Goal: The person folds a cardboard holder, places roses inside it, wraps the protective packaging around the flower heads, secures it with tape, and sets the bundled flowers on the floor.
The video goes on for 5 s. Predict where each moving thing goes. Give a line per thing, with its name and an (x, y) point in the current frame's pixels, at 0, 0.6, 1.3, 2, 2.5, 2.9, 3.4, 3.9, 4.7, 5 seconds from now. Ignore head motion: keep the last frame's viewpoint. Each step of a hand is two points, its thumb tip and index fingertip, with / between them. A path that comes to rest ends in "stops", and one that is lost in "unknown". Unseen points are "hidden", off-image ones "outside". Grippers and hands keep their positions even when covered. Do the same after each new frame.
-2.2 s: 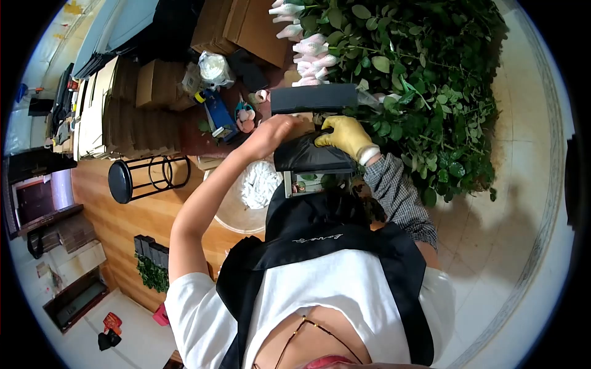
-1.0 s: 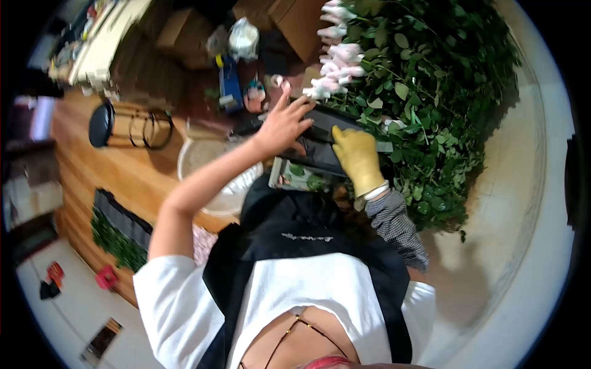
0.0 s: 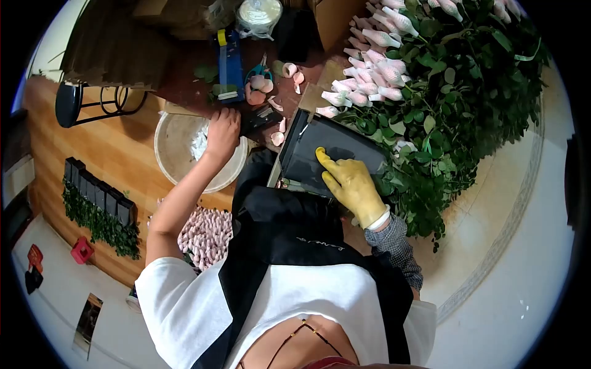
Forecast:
rose bundle in black wrapping: (332, 157) (341, 160) (322, 162) (335, 157) (352, 165) (363, 180) (343, 171) (343, 168) (337, 161) (337, 161)
black stapler: (259, 120) (280, 163) (268, 181) (276, 129) (281, 120) hidden hidden hidden (263, 167) (255, 131)
left hand: (237, 140)/(236, 116) (258, 182)/(267, 149) (245, 179)/(258, 163) (274, 139)/(279, 140) (280, 143)/(277, 129) (351, 217)/(380, 183) (343, 177)/(350, 172) (343, 175)/(350, 172) (272, 196)/(255, 164) (249, 143)/(245, 117)
right hand: (324, 176)/(320, 157) (324, 173)/(320, 153) (324, 173)/(316, 152) (326, 169)/(319, 150) (338, 183)/(338, 162) (373, 212)/(366, 206) (357, 221)/(360, 220) (353, 214)/(347, 216) (271, 217)/(279, 195) (231, 76)/(237, 64)

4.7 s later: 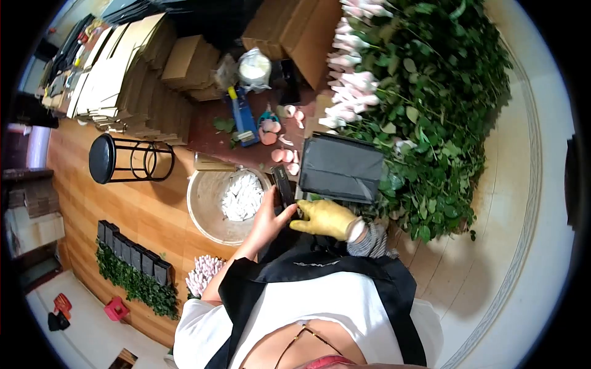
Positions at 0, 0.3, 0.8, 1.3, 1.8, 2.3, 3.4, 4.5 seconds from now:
rose bundle in black wrapping: (342, 170) (342, 170) (342, 170) (342, 169) (334, 157) (334, 157) (374, 180) (355, 174)
black stapler: (283, 185) (273, 164) (271, 161) stops
left hand: (294, 207)/(276, 185) (270, 175)/(263, 153) (258, 180)/(251, 166) (257, 182)/(256, 174) (243, 178)/(242, 171) (247, 147)/(253, 153) (374, 198)/(388, 161) (383, 173)/(395, 162)
right hand: (295, 221)/(300, 204) (244, 117)/(247, 109) (252, 146)/(263, 148) (342, 188)/(359, 201) (243, 109)/(247, 103) (256, 199)/(258, 203) (397, 209)/(386, 213) (369, 204)/(362, 203)

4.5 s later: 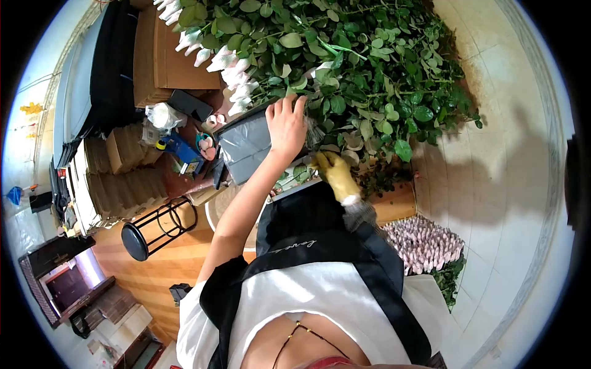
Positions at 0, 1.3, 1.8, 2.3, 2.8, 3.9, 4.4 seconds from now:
rose bundle in black wrapping: (262, 144) (252, 167) (279, 164) (291, 187) (278, 179) (198, 312) (208, 343)
left hand: (302, 118)/(302, 100) (239, 234)/(216, 220) (268, 217)/(231, 140) (258, 220)/(236, 148) (251, 217)/(232, 149) (242, 308)/(213, 308) (228, 342)/(221, 340)

